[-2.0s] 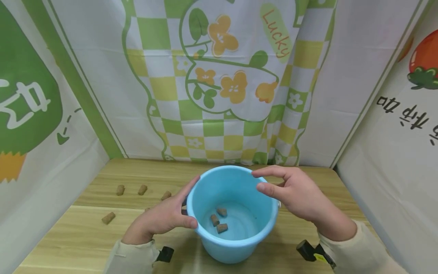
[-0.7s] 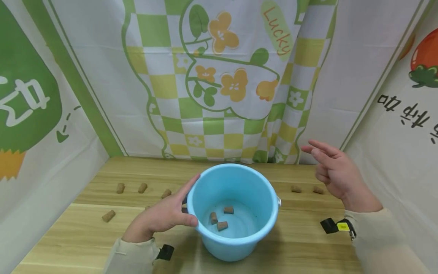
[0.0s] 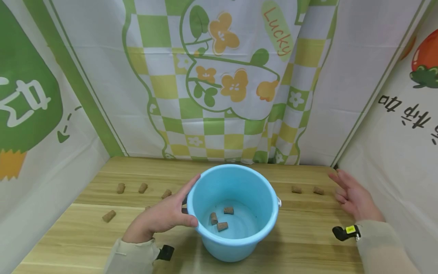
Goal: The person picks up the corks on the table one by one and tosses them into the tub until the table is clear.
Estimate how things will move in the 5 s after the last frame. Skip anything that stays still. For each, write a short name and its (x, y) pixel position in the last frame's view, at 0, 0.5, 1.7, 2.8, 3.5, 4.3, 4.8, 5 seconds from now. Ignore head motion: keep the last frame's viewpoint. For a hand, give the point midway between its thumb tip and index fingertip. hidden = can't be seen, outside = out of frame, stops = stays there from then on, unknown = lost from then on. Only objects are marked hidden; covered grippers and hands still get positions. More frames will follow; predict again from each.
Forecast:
small brown cork: (319, 190) (319, 190) (318, 190) (327, 189) (332, 183) (307, 156) (284, 156) (279, 160)
right hand: (331, 170) (329, 187) (309, 187) (319, 184) (324, 178) (298, 153) (278, 154) (273, 158)

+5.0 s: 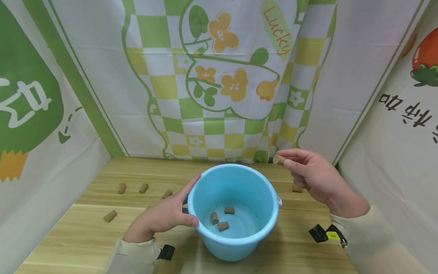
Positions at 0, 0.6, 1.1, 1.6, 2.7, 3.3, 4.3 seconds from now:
small brown cork: (279, 159) (264, 176) (245, 216) stops
right hand: (273, 158) (258, 174) (256, 174) (263, 167) (289, 163) (302, 173) (302, 186)

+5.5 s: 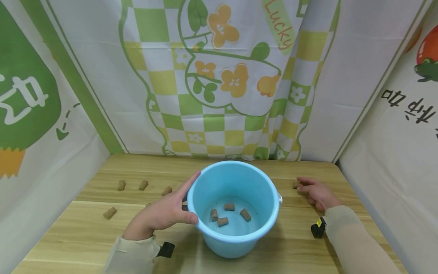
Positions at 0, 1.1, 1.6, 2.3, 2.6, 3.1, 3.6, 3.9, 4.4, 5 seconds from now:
small brown cork: (296, 185) (296, 186) (296, 185) (297, 185) (300, 184) (301, 178) (292, 164) (286, 160) (278, 158) (270, 163)
right hand: (290, 181) (287, 183) (289, 182) (290, 182) (293, 181) (293, 171) (284, 159) (278, 155) (272, 156) (263, 161)

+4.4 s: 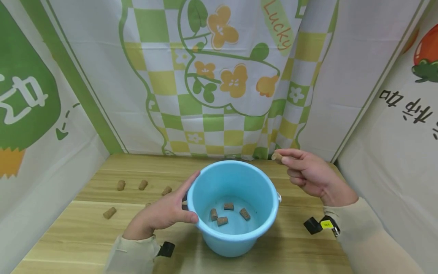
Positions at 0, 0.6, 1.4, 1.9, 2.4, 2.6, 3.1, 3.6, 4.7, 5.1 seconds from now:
small brown cork: (277, 158) (269, 162) (260, 172) (252, 200) (232, 218) (224, 225) stops
right hand: (271, 156) (262, 161) (253, 170) (252, 169) (257, 165) (262, 161) (263, 168) (254, 186) (260, 192) (260, 192)

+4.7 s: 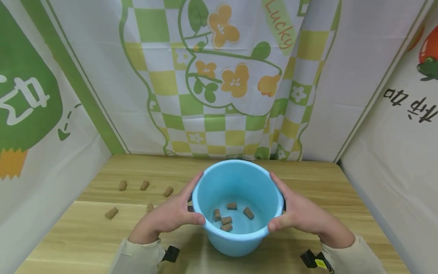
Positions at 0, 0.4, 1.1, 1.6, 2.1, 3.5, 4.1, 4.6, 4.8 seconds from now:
small brown cork: (112, 213) (112, 213) (112, 213) (112, 213) (112, 213) (113, 210) (113, 205) (125, 186) (131, 180)
left hand: (201, 190) (198, 189) (137, 163) (117, 181) (108, 196) (112, 205) (115, 200) (122, 184) (128, 179)

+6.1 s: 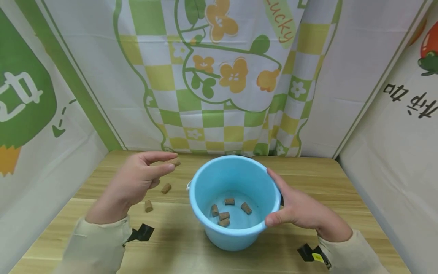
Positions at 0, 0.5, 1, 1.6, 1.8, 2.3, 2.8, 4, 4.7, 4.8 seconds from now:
small brown cork: (174, 162) (202, 164) (219, 163) (225, 212) (225, 212) (225, 212) (225, 212) hidden hidden hidden
left hand: (173, 161) (199, 164) (218, 165) (231, 162) (224, 159) (195, 154) (151, 158) (135, 199) (144, 199) (145, 199)

